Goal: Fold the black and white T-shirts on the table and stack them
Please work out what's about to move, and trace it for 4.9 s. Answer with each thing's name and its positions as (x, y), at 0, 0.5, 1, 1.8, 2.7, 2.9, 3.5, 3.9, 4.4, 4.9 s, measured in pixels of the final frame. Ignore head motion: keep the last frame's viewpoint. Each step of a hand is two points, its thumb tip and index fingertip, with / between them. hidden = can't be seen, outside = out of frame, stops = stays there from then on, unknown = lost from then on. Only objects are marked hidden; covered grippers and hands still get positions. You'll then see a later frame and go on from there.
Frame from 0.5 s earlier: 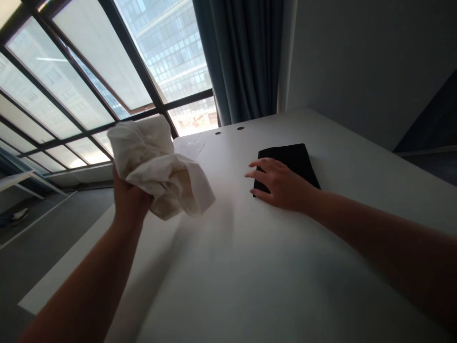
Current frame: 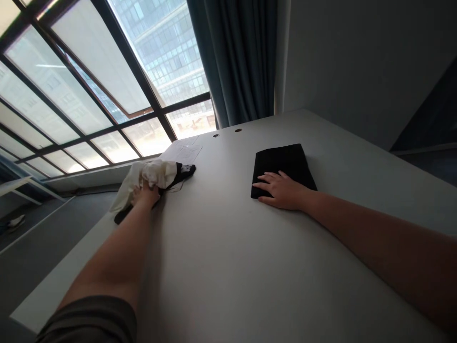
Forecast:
black T-shirt with pink print: (283, 169) (280, 170) (283, 215) (275, 234) (250, 210) (274, 196) (259, 205) (234, 209) (210, 212) (225, 201)
right hand: (257, 197)/(253, 186) (270, 173)/(265, 176) (242, 188)/(240, 199) (287, 205)/(292, 200) (283, 190)/(286, 188) unknown

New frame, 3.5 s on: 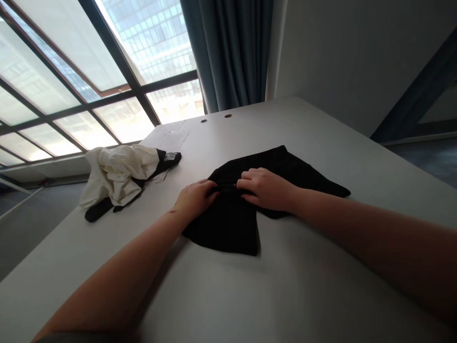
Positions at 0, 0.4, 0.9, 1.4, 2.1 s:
black T-shirt with pink print: (253, 200) (236, 213) (211, 224) (229, 203) hidden
left hand: (218, 191)/(217, 187) (197, 168)/(200, 171) (211, 182)/(209, 187) (235, 200)/(219, 164) unknown
right hand: (243, 196)/(239, 193) (243, 317)/(246, 314) (229, 206)/(226, 199) (241, 180)/(239, 179) (248, 185)/(247, 188)

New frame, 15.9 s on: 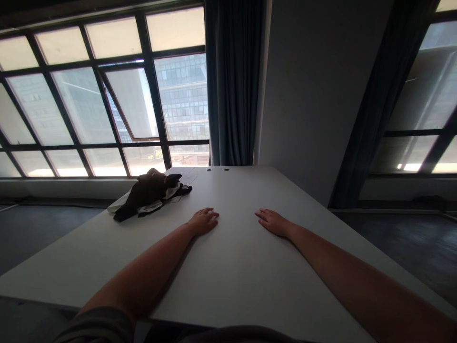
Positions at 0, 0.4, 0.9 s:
left hand: (217, 222)/(218, 215) (180, 203)/(177, 193) (174, 202)/(169, 192)

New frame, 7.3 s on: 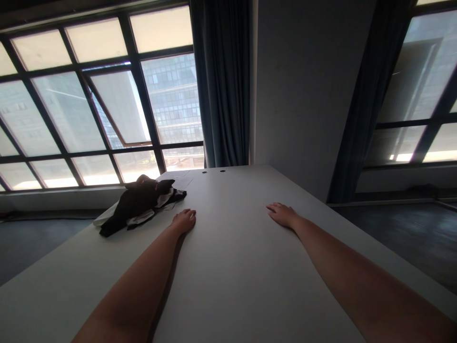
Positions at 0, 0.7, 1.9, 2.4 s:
left hand: (193, 217)/(194, 212) (193, 217)/(194, 212) (165, 212)/(164, 202) (182, 201)/(186, 193)

